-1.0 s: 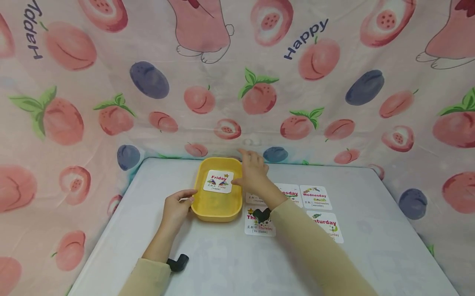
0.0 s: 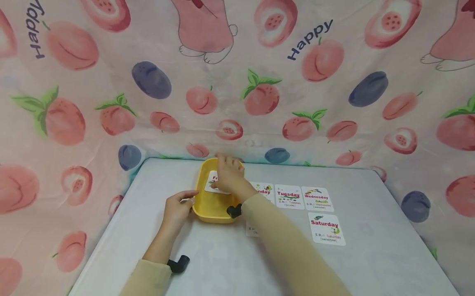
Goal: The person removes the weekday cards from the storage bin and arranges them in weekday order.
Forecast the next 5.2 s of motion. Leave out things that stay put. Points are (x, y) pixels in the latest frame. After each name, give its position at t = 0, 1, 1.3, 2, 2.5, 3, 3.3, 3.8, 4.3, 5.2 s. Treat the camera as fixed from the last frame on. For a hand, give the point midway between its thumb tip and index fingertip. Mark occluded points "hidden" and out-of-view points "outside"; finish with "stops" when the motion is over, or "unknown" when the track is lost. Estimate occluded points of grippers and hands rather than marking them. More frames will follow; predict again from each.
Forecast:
right hand: (215, 169) (219, 177) (218, 178) (219, 178) (218, 179) (217, 175) (217, 171) (219, 168) (221, 164) (227, 162)

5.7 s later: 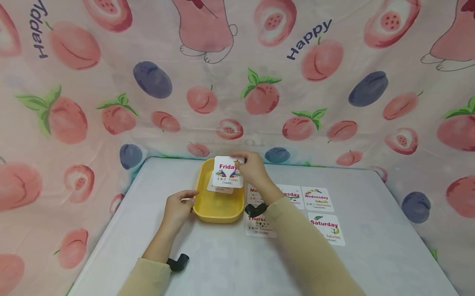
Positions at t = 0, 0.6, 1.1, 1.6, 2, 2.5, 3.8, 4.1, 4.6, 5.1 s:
Friday card: (228, 172) (241, 175) (261, 184) (274, 193) (285, 206) (291, 217) (294, 224) stops
right hand: (234, 159) (248, 162) (266, 170) (279, 180) (290, 193) (294, 204) (298, 212) stops

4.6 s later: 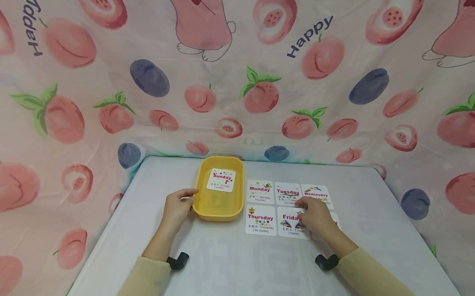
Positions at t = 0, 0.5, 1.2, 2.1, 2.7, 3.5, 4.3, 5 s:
right hand: (297, 211) (297, 210) (300, 202) (291, 182) (277, 174) (254, 169) (234, 160) (217, 158)

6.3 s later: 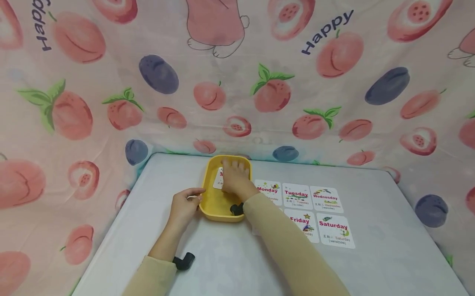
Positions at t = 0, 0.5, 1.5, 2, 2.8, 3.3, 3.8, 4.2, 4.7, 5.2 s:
right hand: (224, 175) (226, 175) (226, 176) (225, 174) (223, 169) (223, 169) (229, 165) (230, 165) (232, 162) (239, 162)

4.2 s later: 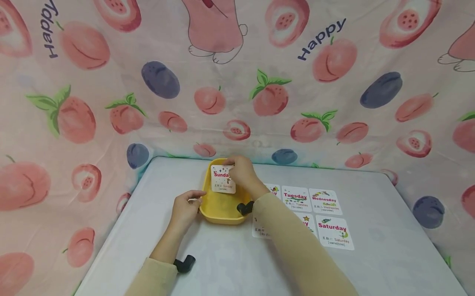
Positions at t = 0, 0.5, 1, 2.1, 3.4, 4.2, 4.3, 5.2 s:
Sunday card: (223, 179) (225, 177) (232, 178) (250, 196) (268, 240) (269, 256) (269, 258) (269, 260)
right hand: (230, 168) (232, 165) (239, 165) (258, 182) (276, 224) (275, 240) stops

